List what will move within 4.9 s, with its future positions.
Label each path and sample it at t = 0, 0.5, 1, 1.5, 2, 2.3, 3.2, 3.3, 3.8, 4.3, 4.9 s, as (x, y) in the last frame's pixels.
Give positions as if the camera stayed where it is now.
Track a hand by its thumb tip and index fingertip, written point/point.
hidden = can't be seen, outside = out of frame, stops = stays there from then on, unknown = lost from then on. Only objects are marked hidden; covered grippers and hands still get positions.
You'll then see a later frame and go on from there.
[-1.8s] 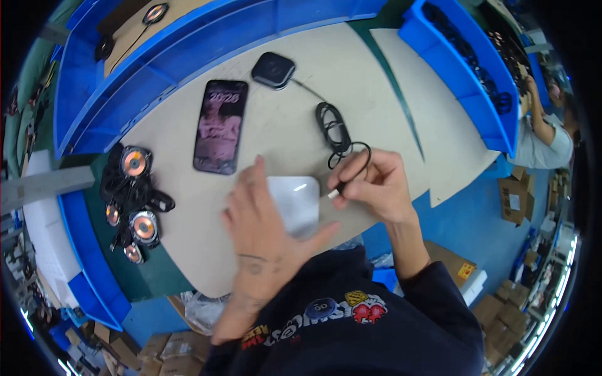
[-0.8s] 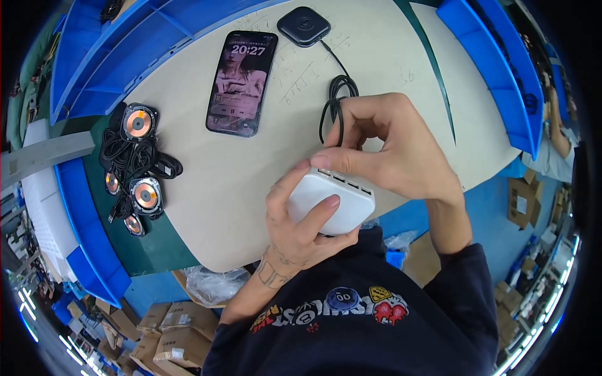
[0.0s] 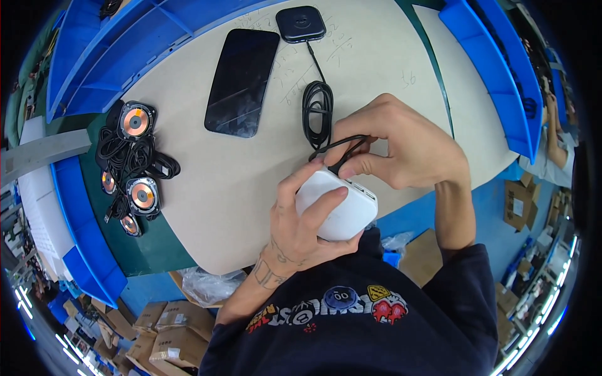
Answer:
white USB charging hub: (337, 205) (359, 190) (354, 190) stops
black wireless charger with cable: (143, 196) (143, 196) (143, 196) (143, 196) (143, 196) (184, 186) (469, 145) (455, 149) (437, 144) (432, 145) (427, 142)
left hand: (351, 225)/(346, 187) (357, 207)/(355, 170) (164, 156)/(148, 146) (125, 191)/(112, 182) (156, 172)/(147, 168) (154, 204)/(142, 197) (494, 65)/(483, 44) (493, 63)/(481, 46) (453, 61)/(448, 56) (436, 84)/(432, 66) (417, 92)/(412, 82)
right hand: (347, 172)/(339, 162) (392, 140)/(386, 123) (420, 129)/(412, 101) (383, 139)/(366, 125) (162, 141)/(135, 128) (142, 151)/(124, 146) (505, 85)/(506, 65) (496, 84)/(496, 65) (463, 85)/(465, 64) (456, 92)/(455, 69) (451, 88)/(452, 66)

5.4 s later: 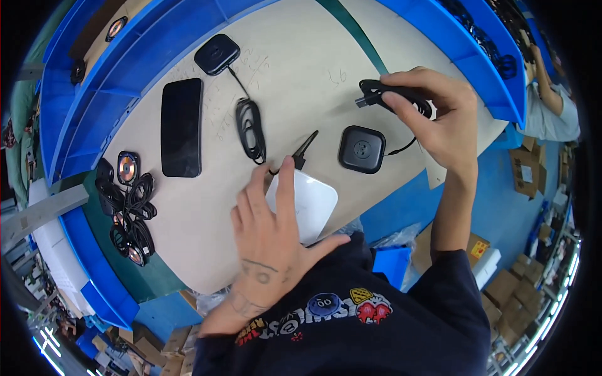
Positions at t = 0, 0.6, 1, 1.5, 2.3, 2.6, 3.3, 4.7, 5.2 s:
white USB charging hub: (303, 205) (302, 216) (303, 216) (305, 213) (281, 209) (292, 206) (285, 209) stops
black smartphone: (182, 128) (182, 128) (182, 128) (182, 128) (182, 128) (182, 128) (188, 112) (252, 32) (252, 32)
black wireless charger with cable: (362, 149) (355, 182) (352, 185) (348, 183) (378, 126) (368, 80) (288, 40) hidden hidden
left hand: (319, 210)/(296, 169) (323, 236)/(289, 195) (322, 234)/(296, 196) (327, 232)/(298, 187) (307, 219)/(269, 179) (310, 216)/(276, 176) (198, 114)/(158, 86) (282, 61)/(228, 21) (283, 58)/(231, 23)
right hand: (391, 101)/(385, 84) (337, 169)/(332, 159) (335, 170)/(322, 153) (329, 170)/(312, 147) (375, 145)/(363, 111) (376, 94)/(361, 61) (289, 60)/(273, 23) (290, 46)/(271, 28) (289, 45)/(272, 28)

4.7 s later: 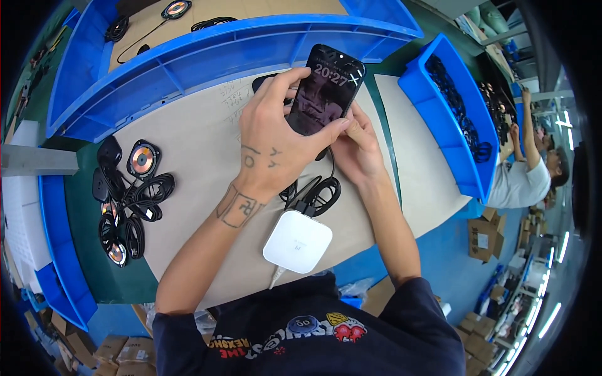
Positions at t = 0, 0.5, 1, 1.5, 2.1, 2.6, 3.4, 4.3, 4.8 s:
white USB charging hub: (297, 243) (297, 243) (297, 243) (297, 243) (297, 243) (297, 243) (297, 243) (304, 236) (307, 233)
black smartphone: (325, 92) (324, 93) (324, 94) (324, 94) (325, 94) (293, 86) (211, 126) stops
black wireless charger with cable: hidden hidden hidden hidden hidden (366, 105) (351, 131) (356, 137) (404, 155)
left hand: (335, 124)/(308, 73) (337, 122)/(309, 76) (338, 122)/(310, 76) (339, 122)/(309, 76) (336, 126)/(312, 75) (304, 117)/(270, 63) (279, 238)/(267, 218) (321, 245)/(289, 196) (331, 236)/(294, 186)
right hand: (342, 114)/(327, 90) (341, 112)/(327, 90) (341, 113)/(326, 90) (340, 114)/(327, 90) (344, 116)/(325, 94) (396, 103)/(356, 83) (371, 144)/(370, 148) (314, 197)/(321, 199) (379, 155)/(382, 138)

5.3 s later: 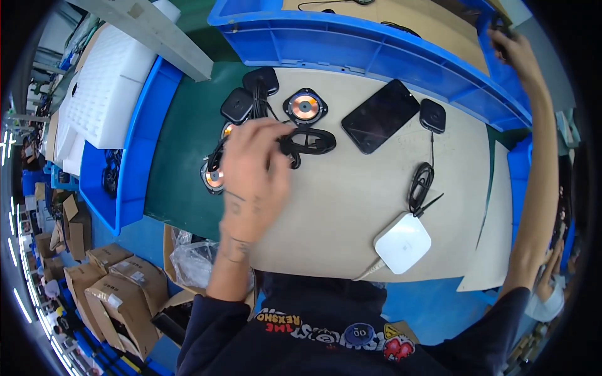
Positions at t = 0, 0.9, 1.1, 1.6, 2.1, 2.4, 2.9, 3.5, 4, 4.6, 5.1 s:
white USB charging hub: (403, 243) (403, 243) (403, 243) (403, 253) (404, 261) (401, 272) (401, 272) (402, 274) (399, 275) (393, 270) (390, 257)
black wireless charger with cable: (500, 42) (469, 34) stops
black wireless charger with cable: (305, 106) (282, 109) (293, 133) (427, 211) (480, 251) (486, 254) (488, 248) stops
black wireless charger with cable: (214, 176) (211, 186) (274, 224) (489, 254) (459, 238) (459, 238) (459, 238) (459, 238) (459, 238) (449, 253) (430, 289)
left hand: (274, 151)/(287, 134) (260, 198)/(231, 170) (350, 242)/(319, 203) (460, 294)/(480, 277) (392, 274)/(417, 223) (390, 292)/(417, 232) (389, 292)/(419, 234) (394, 289)/(427, 239) (389, 286)/(425, 243) (384, 286)/(417, 235) (387, 281)/(402, 211)
right hand: (487, 28)/(483, 30) (472, 201)/(475, 177) (376, 234)/(386, 176) (502, 273)/(516, 271) (437, 253)/(443, 253) (435, 259)/(448, 264) (430, 261)/(452, 265) (427, 264)/(444, 255) (421, 261)/(448, 226) (443, 278)/(457, 266) (432, 280)/(441, 281)

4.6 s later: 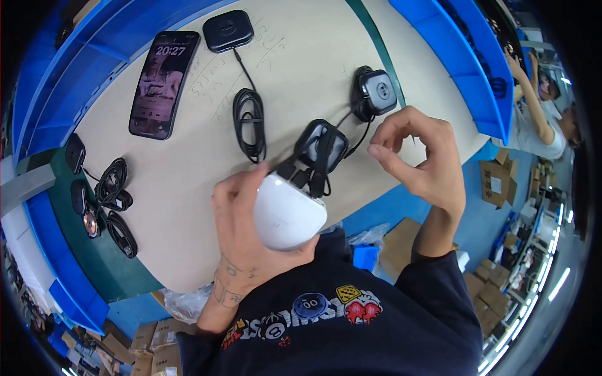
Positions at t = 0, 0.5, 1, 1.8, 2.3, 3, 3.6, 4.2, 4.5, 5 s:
white USB charging hub: (289, 212) (268, 206) (247, 201) (243, 203) stops
black smartphone: (164, 85) (164, 85) (164, 85) (164, 85) (164, 85) (160, 42) (190, 50) stops
black wireless charger with cable: (228, 31) (228, 31) (228, 31) (228, 31) (231, 33) (204, 46) hidden hidden hidden hidden
black wireless charger with cable: (378, 92) (378, 92) (367, 108) (336, 77) stops
black wireless charger with cable: (321, 146) (356, 192) (419, 123) (221, 217) hidden hidden (133, 179) stops
left hand: (306, 229)/(270, 159) (298, 225)/(226, 155) (282, 211)/(203, 161) (110, 226)/(102, 185) (147, 120)/(89, 93) (177, 112)/(135, 50) (214, 106)/(141, 49) (216, 99)/(142, 51) (216, 99)/(144, 52) (215, 98)/(147, 54)
right hand: (361, 170)/(365, 144) (357, 178)/(368, 170) (428, 93)/(429, 90) (261, 198)/(251, 185) (235, 46)/(236, 14) (218, 94)/outside (229, 85)/(201, 24) unknown

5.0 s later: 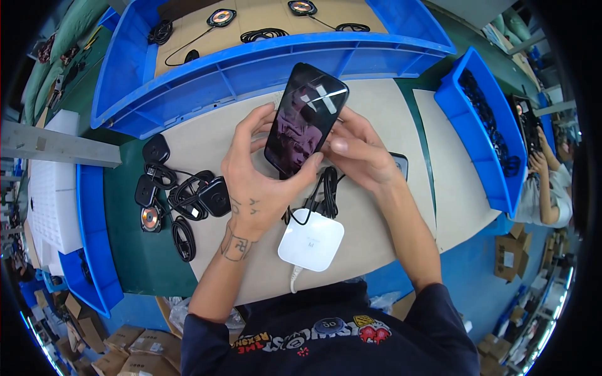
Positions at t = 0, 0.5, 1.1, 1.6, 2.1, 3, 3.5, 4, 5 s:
black smartphone: (306, 121) (310, 127) (271, 125) (269, 133) stops
black wireless charger with cable: hidden (329, 123) (377, 97) (372, 129) (368, 134) (384, 123) (379, 67) (367, 12) hidden
left hand: (313, 161)/(271, 108) (322, 165)/(279, 116) (276, 152)/(253, 121) (304, 237)/(289, 210) (332, 248)/(301, 202) (332, 244)/(306, 202) (332, 245)/(305, 205) (331, 244)/(303, 203) (270, 150)/(258, 119)
right hand: (325, 148)/(310, 106) (314, 155)/(307, 107) (381, 102)/(368, 70) (346, 155)/(339, 142) (325, 200)/(324, 194) (459, 3)/outside unknown

